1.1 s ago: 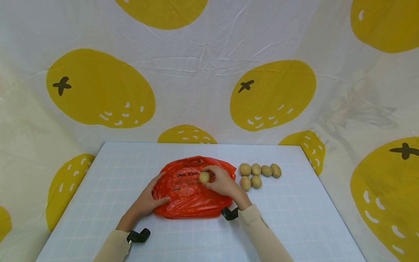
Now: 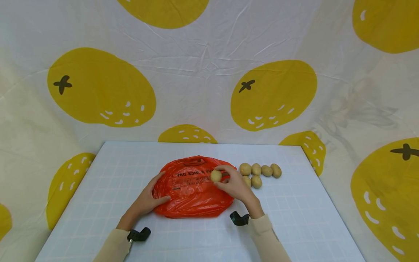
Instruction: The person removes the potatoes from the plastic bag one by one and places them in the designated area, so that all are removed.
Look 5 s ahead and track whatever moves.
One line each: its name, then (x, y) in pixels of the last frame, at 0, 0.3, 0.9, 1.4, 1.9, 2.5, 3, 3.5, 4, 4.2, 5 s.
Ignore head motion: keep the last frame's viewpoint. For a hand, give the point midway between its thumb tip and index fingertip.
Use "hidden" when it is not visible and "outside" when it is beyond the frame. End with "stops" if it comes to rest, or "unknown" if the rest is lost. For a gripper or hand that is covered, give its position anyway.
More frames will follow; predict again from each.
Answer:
small yellow potato: (216, 176) (220, 177) (232, 177) (244, 177) (251, 179) (258, 179) (265, 178) (269, 180) (268, 182) stops
right hand: (214, 178) (218, 179) (230, 179) (243, 178) (250, 180) (258, 179) (265, 178) (269, 180) (269, 182) stops

